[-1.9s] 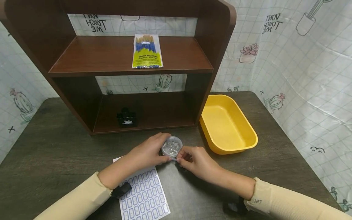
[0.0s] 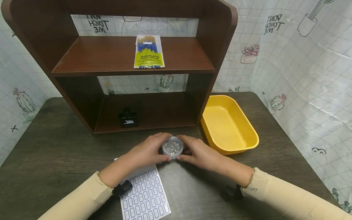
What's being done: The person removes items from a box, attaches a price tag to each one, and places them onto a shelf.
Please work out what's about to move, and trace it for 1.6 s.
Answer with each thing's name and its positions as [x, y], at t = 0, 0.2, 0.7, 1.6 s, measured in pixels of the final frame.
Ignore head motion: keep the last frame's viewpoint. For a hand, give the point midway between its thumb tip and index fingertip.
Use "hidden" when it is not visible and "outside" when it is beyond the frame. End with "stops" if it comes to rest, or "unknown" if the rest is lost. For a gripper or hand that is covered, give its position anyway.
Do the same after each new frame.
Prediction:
small clear round container of silver pins: [173, 147] [172, 147] [173, 134] [169, 114]
small white and blue price sticker: [173, 158] [173, 158] [173, 145] [170, 123]
left hand: [179, 146] [178, 145] [176, 133] [172, 113]
right hand: [181, 148] [181, 148] [183, 136] [179, 116]

